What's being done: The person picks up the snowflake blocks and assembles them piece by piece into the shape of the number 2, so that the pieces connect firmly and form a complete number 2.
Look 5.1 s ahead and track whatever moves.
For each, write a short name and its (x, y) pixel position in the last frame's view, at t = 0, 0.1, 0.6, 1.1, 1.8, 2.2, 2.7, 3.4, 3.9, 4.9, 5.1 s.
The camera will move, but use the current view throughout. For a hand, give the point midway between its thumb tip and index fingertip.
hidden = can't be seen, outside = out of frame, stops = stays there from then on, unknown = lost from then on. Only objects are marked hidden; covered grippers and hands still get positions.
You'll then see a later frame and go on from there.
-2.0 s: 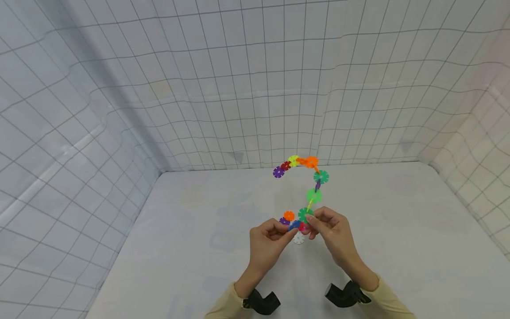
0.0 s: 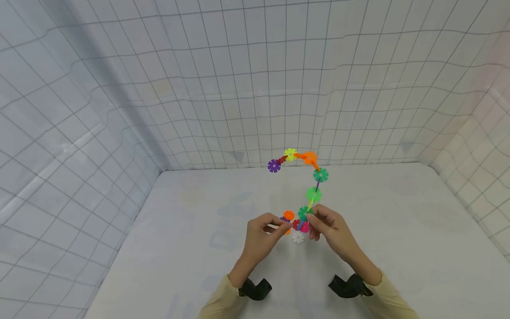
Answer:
blue snowflake block: (301, 223) (303, 222) (304, 221) (303, 221) (300, 223) (299, 224) (300, 224) (310, 227) (312, 231) stops
purple snowflake block: (284, 220) (284, 220) (283, 220) (279, 225) (294, 236) (293, 235) (294, 236) (302, 246) (303, 250) stops
left hand: (280, 225) (274, 221) (276, 221) (269, 225) (284, 233) (283, 233) (284, 234) (291, 245) (293, 248) stops

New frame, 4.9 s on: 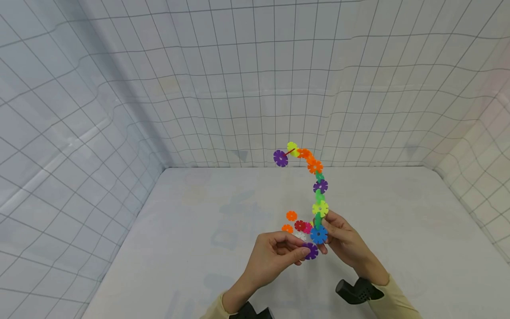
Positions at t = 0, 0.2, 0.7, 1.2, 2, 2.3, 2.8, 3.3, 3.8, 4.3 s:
multicolored snowflake block chain: (320, 198) (320, 197) (322, 196) (324, 197) (318, 198) (315, 198) (292, 192) (290, 189) (296, 194) (302, 198)
blue snowflake block: (319, 236) (319, 235) (313, 231) (306, 228) (303, 229) (300, 226) (280, 219) (278, 219) (283, 222) (287, 226)
purple snowflake block: (311, 251) (311, 251) (308, 247) (301, 239) (299, 239) (295, 235) (276, 228) (275, 229) (278, 231) (282, 235)
white snowflake block: (303, 239) (303, 239) (303, 239) (303, 239) (303, 239) (303, 239) (303, 239) (299, 239) (298, 226) (293, 232)
left hand: (299, 248) (298, 249) (296, 245) (290, 238) (288, 235) (284, 232) (267, 227) (264, 227) (268, 229) (272, 233)
right hand: (309, 220) (310, 221) (308, 222) (307, 226) (302, 225) (301, 224) (299, 231) (293, 241) (294, 230) (289, 235)

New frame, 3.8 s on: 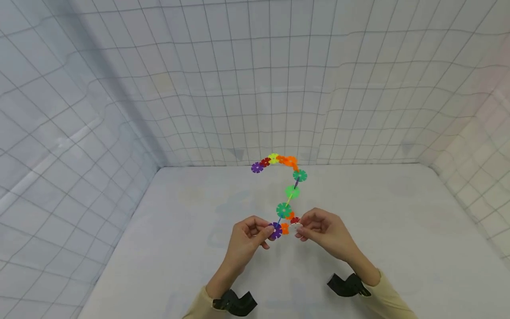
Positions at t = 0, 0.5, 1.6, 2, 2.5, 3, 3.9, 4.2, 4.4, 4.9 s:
white snowflake block: (295, 225) (290, 232) (287, 234) (282, 229) (281, 227) (281, 226) (282, 226) (284, 229) stops
green snowflake block: hidden hidden hidden (323, 227) (323, 225) (322, 224) (301, 228) (299, 229) stops
right hand: (291, 229) (286, 234) (286, 236) (313, 215) (314, 226) (314, 225) (294, 227) (291, 226) (290, 227) (293, 232)

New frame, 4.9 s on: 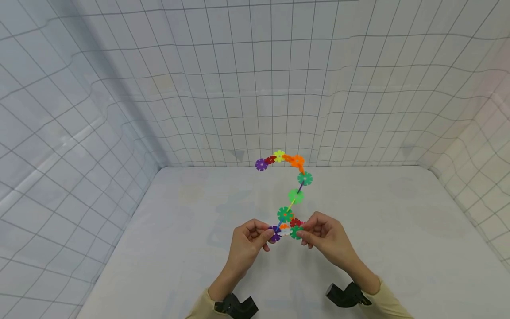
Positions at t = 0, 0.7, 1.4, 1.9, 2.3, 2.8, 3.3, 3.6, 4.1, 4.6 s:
multicolored snowflake block chain: (296, 196) (299, 199) (299, 199) (298, 197) (301, 197) (289, 202) (275, 194) (272, 193) (270, 190) (276, 193)
blue snowflake block: (280, 224) (282, 226) (282, 225) (283, 224) (284, 223) (274, 230) (258, 219) (254, 217) (251, 215) (256, 217)
purple snowflake block: (274, 234) (277, 236) (276, 234) (279, 233) (278, 232) (268, 239) (253, 229) (248, 226) (244, 224) (249, 226)
white snowflake block: (285, 232) (288, 233) (287, 233) (290, 231) (289, 231) (278, 236) (263, 227) (259, 224) (256, 222) (260, 225)
green snowflake block: (296, 232) (298, 234) (296, 232) (299, 230) (299, 228) (286, 231) (273, 224) (269, 221) (267, 219) (271, 222)
left hand: (265, 232) (268, 234) (267, 232) (270, 230) (276, 236) (283, 237) (268, 229) (263, 227) (261, 227) (266, 229)
right hand: (293, 233) (295, 235) (289, 229) (292, 226) (292, 226) (283, 231) (280, 225) (275, 229) (281, 232) (286, 224)

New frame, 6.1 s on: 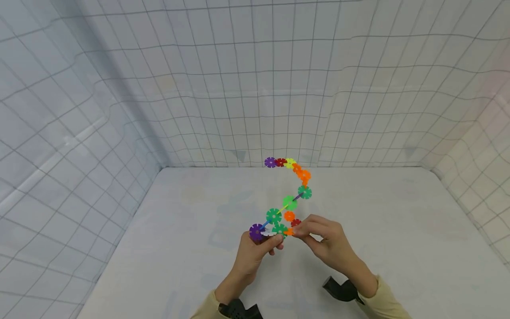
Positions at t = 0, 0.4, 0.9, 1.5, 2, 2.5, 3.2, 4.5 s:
right hand: (287, 237) (291, 230) (306, 225) (310, 235) (317, 231) (305, 225) (300, 232) (298, 237)

